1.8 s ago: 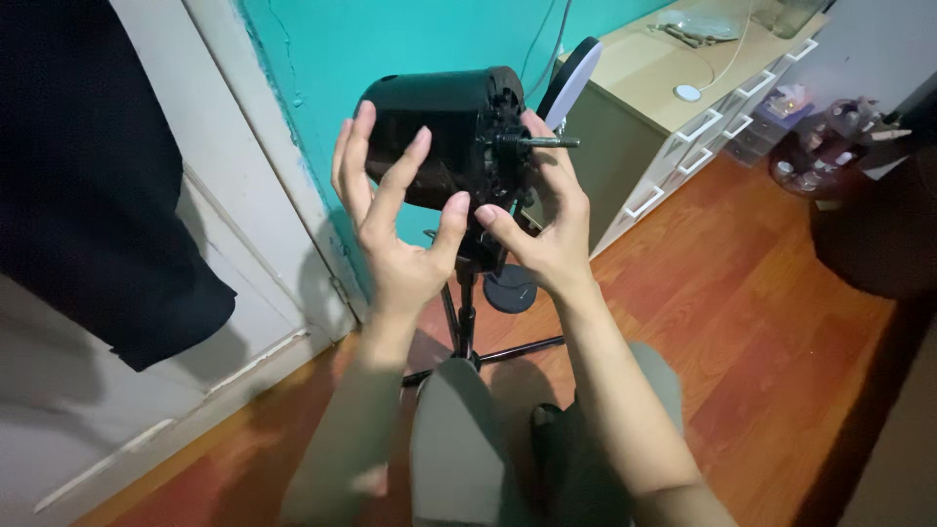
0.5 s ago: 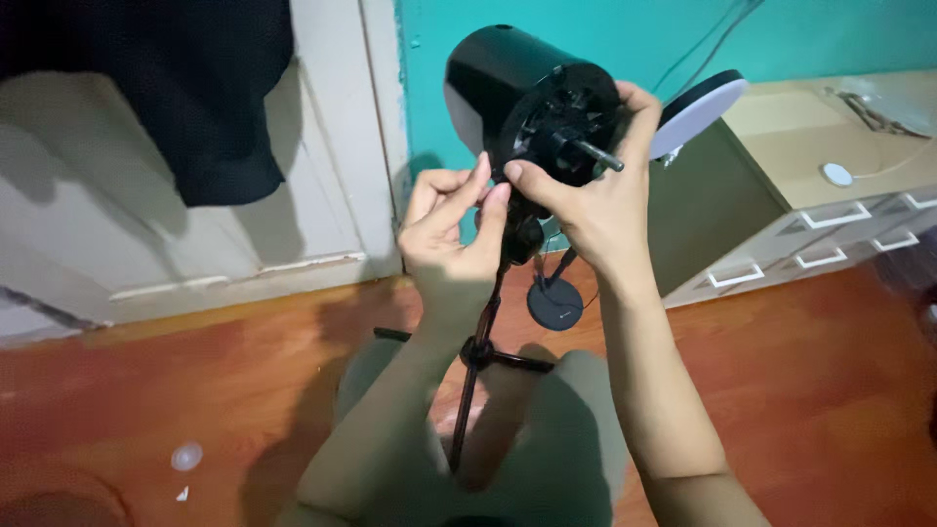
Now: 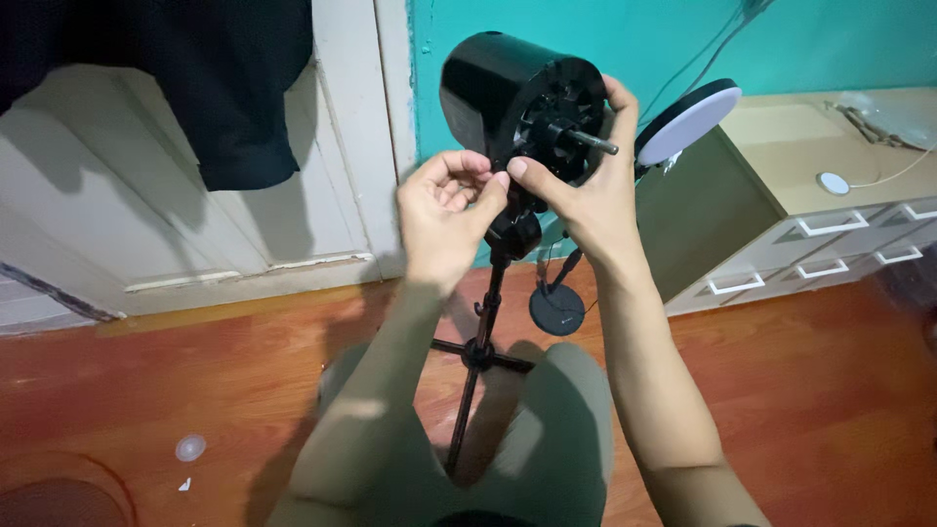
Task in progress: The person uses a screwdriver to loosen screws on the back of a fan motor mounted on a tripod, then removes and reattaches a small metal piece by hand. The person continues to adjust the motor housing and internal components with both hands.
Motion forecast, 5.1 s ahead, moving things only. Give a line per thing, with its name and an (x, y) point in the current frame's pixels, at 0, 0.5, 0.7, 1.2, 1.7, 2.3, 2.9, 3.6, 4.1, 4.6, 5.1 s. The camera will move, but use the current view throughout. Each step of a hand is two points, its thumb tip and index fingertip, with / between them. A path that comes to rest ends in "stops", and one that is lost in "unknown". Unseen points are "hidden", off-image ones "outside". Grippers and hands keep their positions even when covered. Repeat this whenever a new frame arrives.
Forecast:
black fan motor housing with metal shaft: (524, 111) (520, 105) (519, 100) (516, 109) (542, 115) (570, 107) (564, 110) (539, 107) (538, 112) (540, 111) (543, 119)
left hand: (502, 179)/(488, 164) (511, 181)/(491, 166) (513, 184)/(489, 168) (515, 178)/(489, 165) (561, 129)/(547, 61) (586, 137)/(564, 56) (580, 142)/(556, 70) (479, 35)/(496, 70) (493, 38)/(510, 70) (495, 38)/(511, 67) (483, 53)/(508, 74)
right hand: (513, 167)/(591, 80) (505, 177)/(599, 78) (551, 179)/(633, 41) (570, 111)/(579, 52) (576, 120)/(579, 53) (605, 133)/(612, 73) (599, 133)/(595, 70) (576, 133)/(588, 62) (579, 140)/(587, 78) (585, 139)/(593, 77) (578, 144)/(599, 68)

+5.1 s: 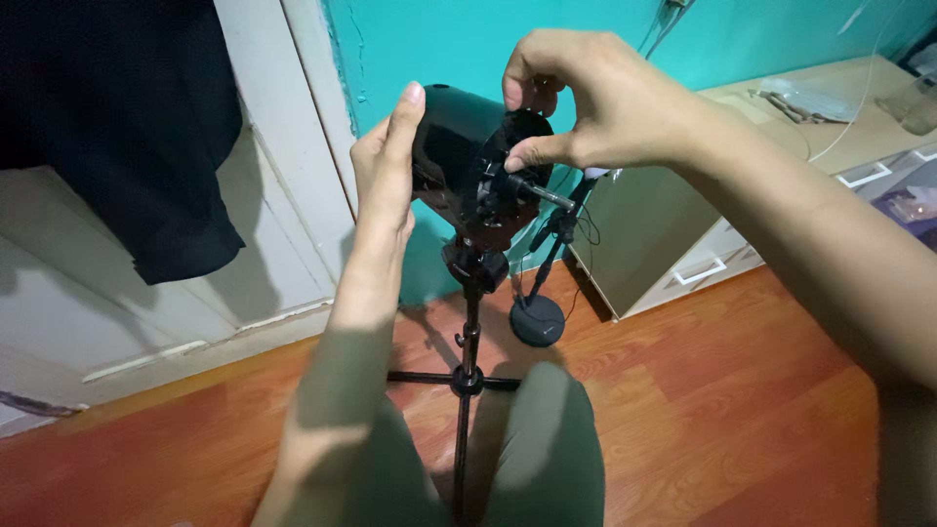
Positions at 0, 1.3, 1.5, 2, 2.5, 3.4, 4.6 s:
left hand: (410, 97)/(440, 111) (410, 95)/(425, 144) (410, 93)/(419, 147) (412, 92)/(415, 149) (408, 91)/(435, 116) (405, 91)/(439, 114) (469, 263)/(475, 97)
right hand: (513, 173)/(519, 101) (514, 157)/(523, 118) (521, 152)/(521, 120) (521, 146)/(513, 123) (516, 139)/(510, 121) (518, 128)/(516, 102) (521, 129)/(517, 105)

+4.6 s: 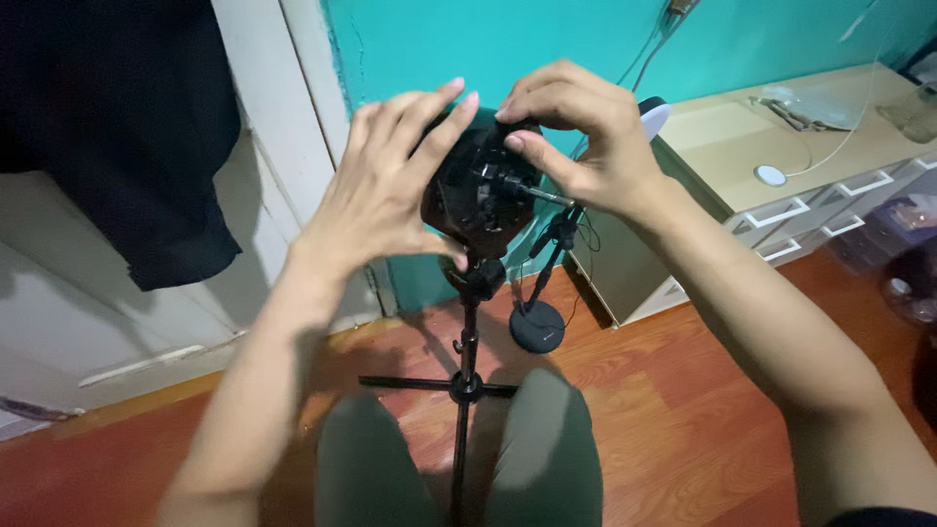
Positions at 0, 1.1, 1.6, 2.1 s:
left hand: (462, 270)/(467, 106) (474, 243)/(475, 103) (479, 250)/(474, 107) (483, 249)/(489, 118)
right hand: (512, 138)/(509, 114) (552, 122)/(505, 110) (514, 141)/(504, 108) (512, 159)/(527, 122)

